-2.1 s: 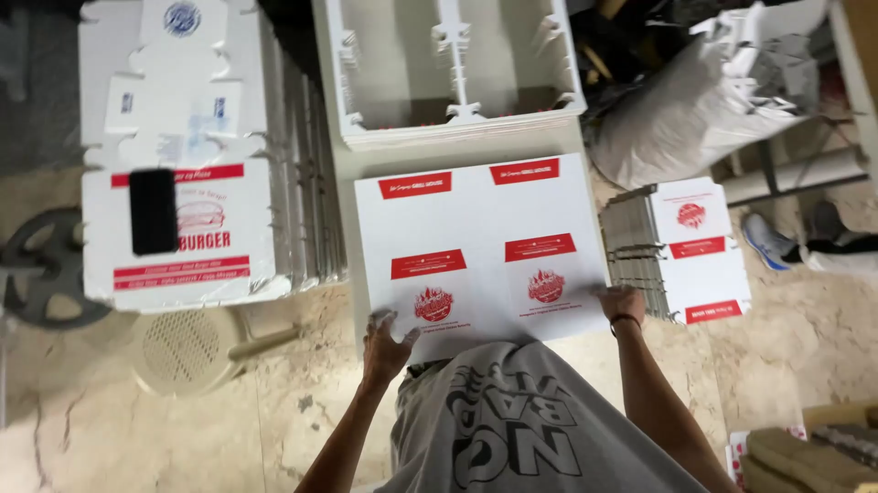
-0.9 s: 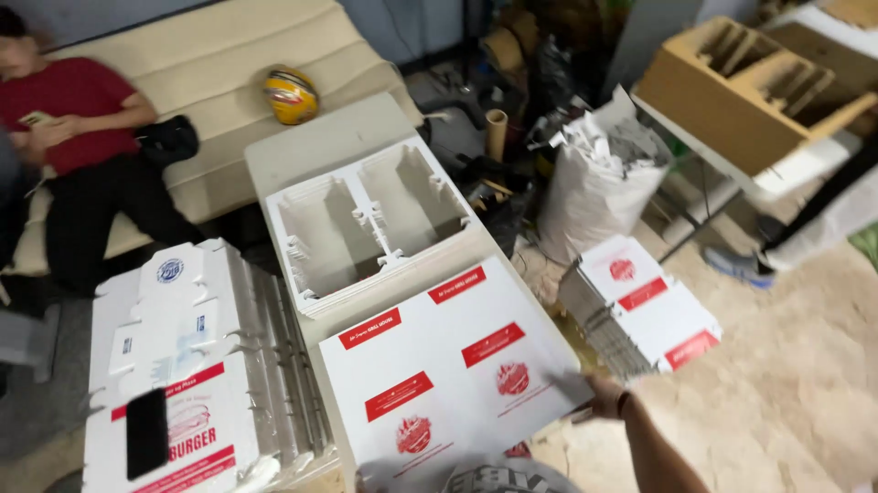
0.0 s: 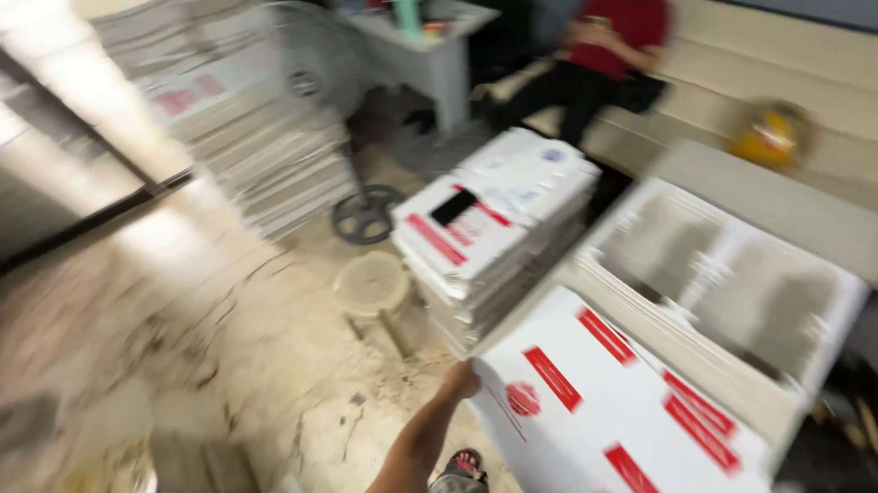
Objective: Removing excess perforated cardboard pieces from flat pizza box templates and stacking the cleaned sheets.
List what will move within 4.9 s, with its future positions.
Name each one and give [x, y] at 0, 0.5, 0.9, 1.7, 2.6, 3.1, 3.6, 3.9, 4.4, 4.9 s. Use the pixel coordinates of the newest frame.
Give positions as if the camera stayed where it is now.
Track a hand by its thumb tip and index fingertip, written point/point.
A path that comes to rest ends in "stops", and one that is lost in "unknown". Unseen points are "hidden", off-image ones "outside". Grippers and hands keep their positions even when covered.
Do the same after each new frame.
white die-cut box sheet with red Grill House print: [610, 415] [588, 427] [610, 403] [652, 358] [563, 416] [565, 419] [571, 422] stops
left hand: [475, 378]/[473, 366] [457, 407]/[453, 414] [472, 339]/[477, 335] [469, 256]/[492, 259] outside outside outside outside outside/[679, 478] outside/[674, 463]

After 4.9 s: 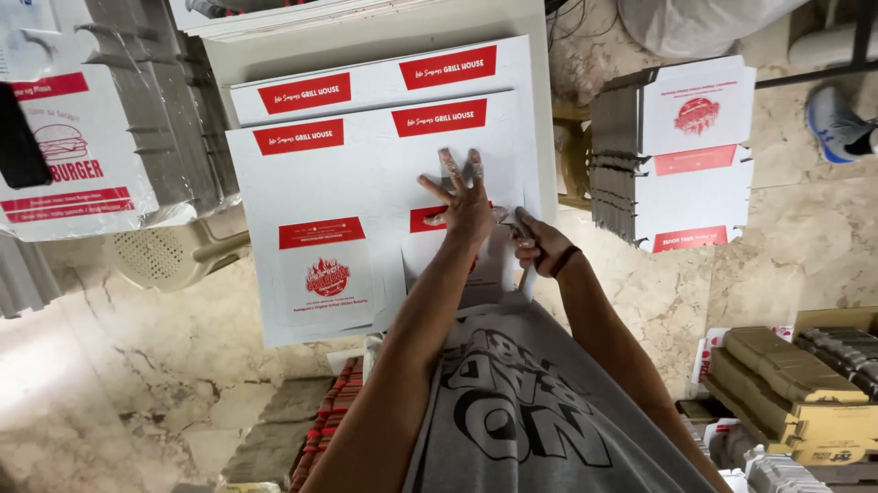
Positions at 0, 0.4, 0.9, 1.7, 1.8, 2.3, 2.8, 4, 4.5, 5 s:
white die-cut box sheet with red Grill House print: [381, 216] [382, 242] [382, 213] [387, 213] [387, 214] [374, 214] [391, 211] [399, 194] [390, 200] [371, 207]
left hand: [493, 211]/[473, 154] [488, 206]/[469, 149] [474, 215]/[497, 177] [479, 209]/[483, 170] [465, 218]/[466, 180] [429, 252]/[424, 204] [430, 246]/[433, 208] [360, 291]/[354, 244] [348, 295]/[352, 244] [299, 274]/[276, 244]
right hand: [523, 207]/[513, 232] [519, 215]/[521, 248] [505, 183]/[511, 195] [548, 276]/[539, 283] [544, 305]/[528, 311] [444, 311]/[432, 309] [407, 294]/[411, 311] [374, 305]/[378, 312] [320, 316]/[326, 324] [305, 323]/[311, 321]

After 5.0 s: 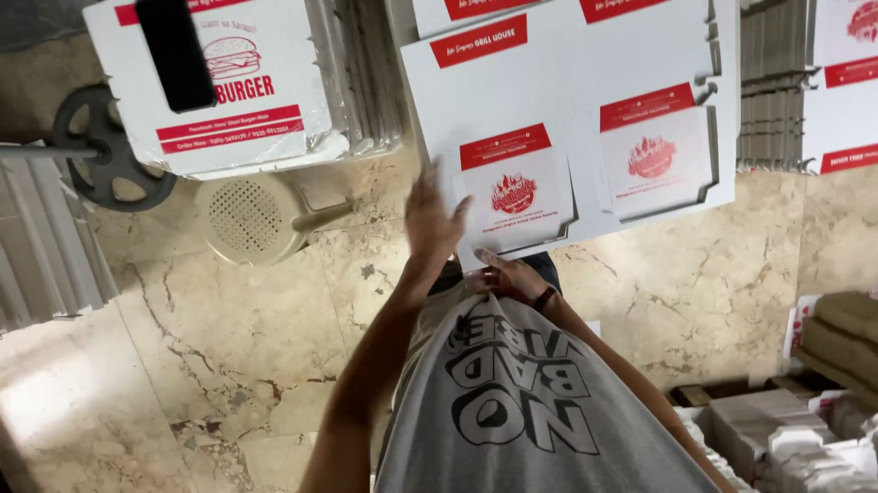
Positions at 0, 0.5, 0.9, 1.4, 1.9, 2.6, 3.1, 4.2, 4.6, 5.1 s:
white die-cut box sheet with red Grill House print: [568, 112] [580, 119] [588, 109] [584, 117] [571, 114] [579, 103] [568, 107] [578, 112] stops
left hand: [475, 199]/[450, 167] [453, 210]/[454, 221] [469, 197]/[479, 207] [432, 172]/[462, 191] [428, 154]/[443, 170] [434, 114]/[466, 134] [461, 197]/[476, 198] [543, 163]/[531, 99] [556, 134]/[515, 90] [532, 145]/[514, 85]
right hand: [483, 251]/[472, 259] [489, 204]/[507, 217] [494, 209]/[506, 216] [469, 175]/[485, 186] [442, 167]/[478, 185] [455, 171]/[466, 165] [568, 148]/[588, 163] [572, 143]/[568, 172] [575, 136]/[557, 170] [588, 138]/[576, 161]

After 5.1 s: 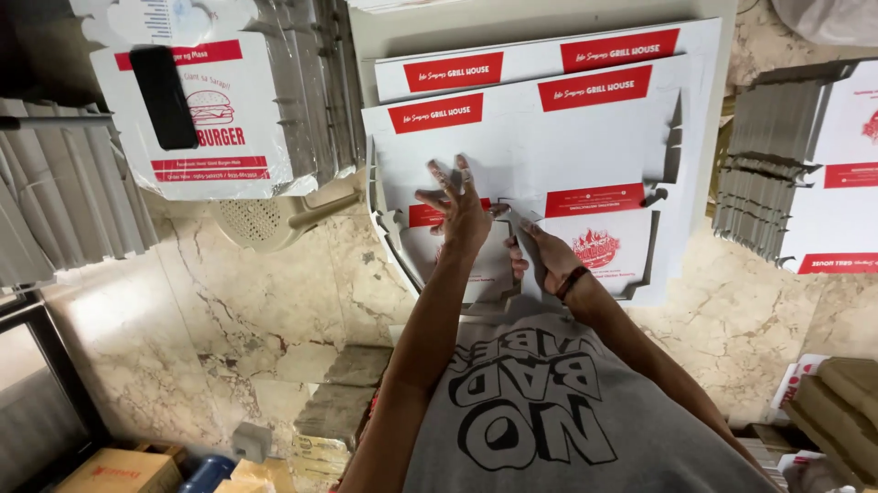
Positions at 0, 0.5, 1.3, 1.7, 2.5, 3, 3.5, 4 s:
white die-cut box sheet with red Grill House print: [521, 192] [514, 191] [516, 197] [521, 200] [517, 195] [518, 198] [529, 197] [528, 211]
left hand: [475, 215]/[461, 158] [499, 211]/[463, 160] [507, 233]/[499, 218] [522, 220]/[521, 227] [517, 204]/[537, 223] [516, 213]/[537, 228] [512, 202]/[534, 224] [513, 220]/[523, 225]
right hand: [525, 220]/[509, 241] [509, 225]/[503, 248] [506, 232]/[507, 245] [557, 217]/[559, 241] [520, 221]/[551, 240] [528, 221]/[547, 236] [533, 204]/[538, 224] [521, 208]/[528, 197]

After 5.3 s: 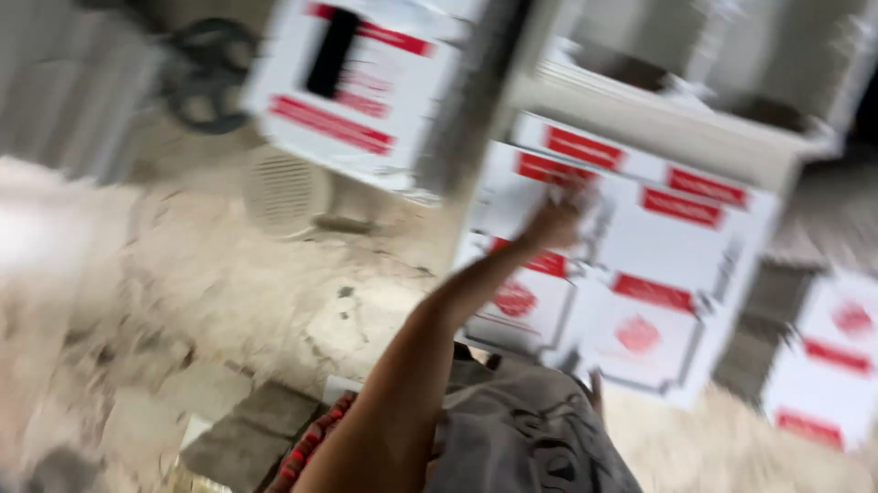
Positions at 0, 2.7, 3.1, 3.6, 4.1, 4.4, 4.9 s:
white die-cut box sheet with red Grill House print: [598, 271] [580, 248] [585, 246] [590, 243] stops
left hand: [579, 228]/[585, 199] [446, 300]/[431, 269] [451, 292]/[442, 273] [453, 294]/[445, 266] [455, 287]/[442, 261] [457, 280]/[445, 253] [461, 287]/[448, 260]
right hand: [640, 374]/[630, 367] [677, 366]/[675, 359] [681, 359]/[692, 344] [691, 345]/[695, 338] [680, 363]/[682, 353] [674, 364]/[687, 355] [670, 359]/[685, 354]

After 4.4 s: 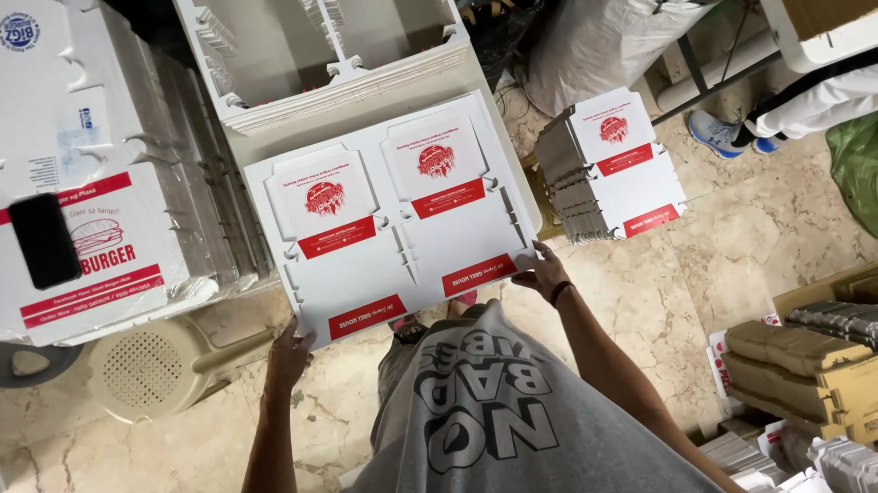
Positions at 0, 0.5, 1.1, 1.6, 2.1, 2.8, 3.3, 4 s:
left hand: [314, 331]/[293, 317] [317, 335]/[297, 321] [511, 251]/[503, 258] [509, 258]/[502, 270] [495, 262]/[494, 272] [446, 289]/[441, 288] [447, 276]/[440, 284] [447, 285]/[441, 283]
right hand: [523, 257]/[531, 242] [517, 255]/[528, 243] [518, 261]/[527, 271] [522, 252]/[528, 270] [518, 261]/[549, 272] [456, 287]/[456, 305] [466, 282]/[463, 301] [428, 297]/[427, 313]

